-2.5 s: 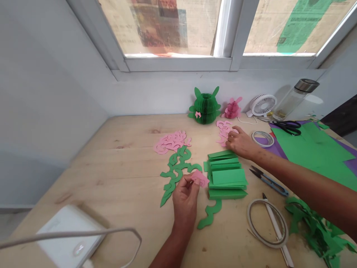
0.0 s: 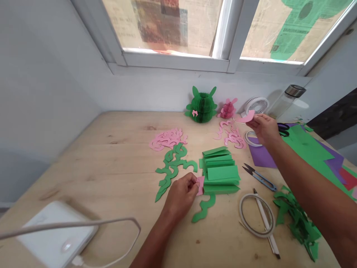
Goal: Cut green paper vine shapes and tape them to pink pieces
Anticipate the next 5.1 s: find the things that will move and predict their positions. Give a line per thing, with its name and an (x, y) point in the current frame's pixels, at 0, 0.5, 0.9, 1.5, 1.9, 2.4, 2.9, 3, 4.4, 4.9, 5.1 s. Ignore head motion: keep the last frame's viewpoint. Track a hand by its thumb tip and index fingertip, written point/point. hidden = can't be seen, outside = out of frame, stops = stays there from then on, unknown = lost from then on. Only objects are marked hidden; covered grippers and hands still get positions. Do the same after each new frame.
small pink paper cutout: (200, 185) (199, 184) (199, 183) (199, 183) (199, 185) (202, 222) (206, 242) (203, 240) (196, 257) stops
pink wavy paper strip: hidden hidden hidden (236, 127) (244, 147) (225, 225) (221, 254) stops
left hand: (198, 185)/(196, 190) (198, 184)/(197, 190) (197, 183)/(196, 189) (197, 183)/(196, 189) (197, 184)/(196, 188) (200, 218)/(199, 221) (199, 238)/(201, 244) (197, 238)/(200, 243) outside outside/(194, 265) (178, 253)/(183, 236)
right hand: (252, 118)/(247, 121) (234, 134)/(231, 133) (236, 136)/(235, 136) (231, 131)/(236, 131) (248, 148)/(254, 149) (243, 239)/(248, 234) outside outside outside/(229, 248) outside/(237, 262) outside/(246, 263)

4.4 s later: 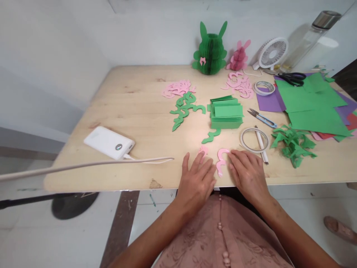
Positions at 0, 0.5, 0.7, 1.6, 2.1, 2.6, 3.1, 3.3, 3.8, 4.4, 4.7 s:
green wavy paper vine: (195, 108) (195, 108) (195, 108) (195, 108) (195, 108) (195, 108) (199, 109) (198, 111) (207, 109) (232, 173) (231, 167)
left hand: (213, 178)/(217, 169) (196, 167)/(201, 159) (189, 151)/(192, 144) (178, 84)/(179, 86) (190, 108)/(191, 106) (193, 108)/(193, 106) (195, 110)/(198, 108) (194, 109)/(197, 109) (206, 111)/(202, 111) (237, 164)/(230, 165) (232, 161)/(234, 165)
right hand: (231, 165)/(227, 156) (237, 169)/(231, 159) (242, 168)/(238, 158) (235, 168)/(230, 159) (235, 169)/(231, 160) (236, 167)/(231, 160) (236, 168)/(231, 161) (236, 168)/(231, 161) (238, 167)/(232, 160) (237, 163)/(230, 158) (240, 159)/(239, 162)

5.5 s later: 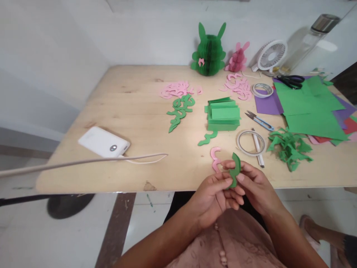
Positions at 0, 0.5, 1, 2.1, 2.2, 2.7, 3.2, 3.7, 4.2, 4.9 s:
green wavy paper vine: (235, 170) (235, 163) (227, 161) (232, 157) stops
left hand: (235, 180)/(238, 184) (225, 182)/(230, 181) (214, 175)/(220, 164) (212, 168)/(219, 162) (213, 170)/(218, 163) (219, 174)/(220, 162) (219, 171)/(221, 163) (218, 169)/(222, 160) (217, 167)/(222, 158) (218, 165)/(219, 157)
right hand: (235, 175)/(228, 168) (235, 164)/(237, 165) (230, 161)/(226, 158) (232, 168)/(229, 161) (234, 171)/(231, 163) (232, 174)/(228, 165) (231, 174)/(229, 166) (228, 171)/(226, 165) (228, 168)/(226, 163) (228, 168)/(226, 162)

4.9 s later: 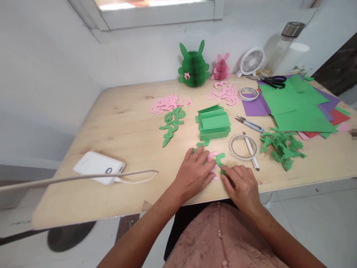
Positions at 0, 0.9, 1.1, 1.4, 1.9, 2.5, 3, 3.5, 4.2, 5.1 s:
thin white tape roll: (243, 147) (243, 147) (243, 146) (247, 149) (238, 160) (237, 167) (233, 169) (232, 170) (228, 173) (229, 174)
left hand: (213, 174)/(214, 165) (207, 179)/(210, 171) (203, 178)/(207, 172) (207, 174)/(212, 168) (225, 165)/(227, 161) (226, 180)/(224, 182) (223, 185)/(223, 186) (222, 181)/(221, 179) (220, 174)/(218, 174) (220, 174)/(218, 174)
right hand: (224, 175)/(221, 169) (242, 161)/(241, 156) (243, 158)/(243, 158) (246, 161)/(244, 159) (237, 173)/(236, 172) (238, 181)/(236, 181) (236, 184)/(233, 183) (235, 185)/(232, 184) stops

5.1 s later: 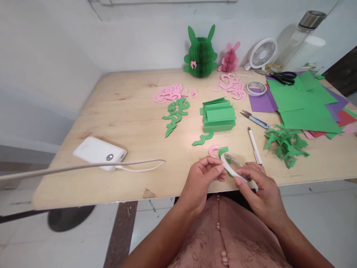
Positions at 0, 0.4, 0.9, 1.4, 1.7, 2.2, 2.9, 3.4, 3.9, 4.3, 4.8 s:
pink wavy paper strip: (213, 153) (213, 153) (213, 153) (213, 153) (213, 153) (213, 153) (213, 153) (213, 153) (216, 158) stops
thin white tape roll: (234, 167) (235, 166) (235, 166) (237, 164) (238, 164) (238, 163) (241, 162) stops
left hand: (226, 167)/(223, 167) (226, 166)/(223, 170) (227, 166)/(224, 170) (228, 171)/(228, 174) (228, 171)/(229, 173) (223, 166)/(225, 164) (230, 175)/(230, 175) (220, 167)/(220, 160) (218, 163)/(213, 152) (216, 166)/(211, 153) (223, 172)/(215, 157)
right hand: (237, 178)/(235, 177) (237, 177)/(235, 176) (238, 177)/(235, 175) (239, 174)/(236, 173) (240, 174)/(237, 172) (239, 175)/(235, 173) (242, 174)/(240, 174) stops

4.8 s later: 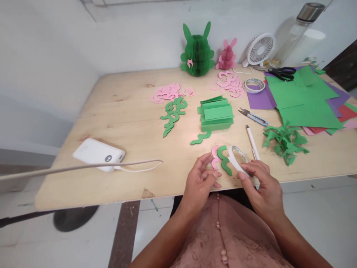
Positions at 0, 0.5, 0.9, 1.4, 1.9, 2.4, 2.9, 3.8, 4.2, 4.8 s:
thin white tape roll: (240, 161) (237, 162) (234, 163) (236, 163) (234, 163) (231, 165) stops
left hand: (219, 171)/(212, 156) (224, 167)/(226, 158) (225, 162)/(226, 164) (227, 161)/(227, 162) (210, 186)/(217, 181) (212, 185)/(218, 182) (214, 185)/(219, 184) (212, 168)/(215, 171) (212, 168)/(215, 172) (212, 169)/(214, 174)
right hand: (241, 174)/(239, 173) (238, 175)/(235, 173) (236, 175)/(233, 173) (237, 175)/(234, 172) (234, 178)/(230, 175) (231, 178)/(226, 175) stops

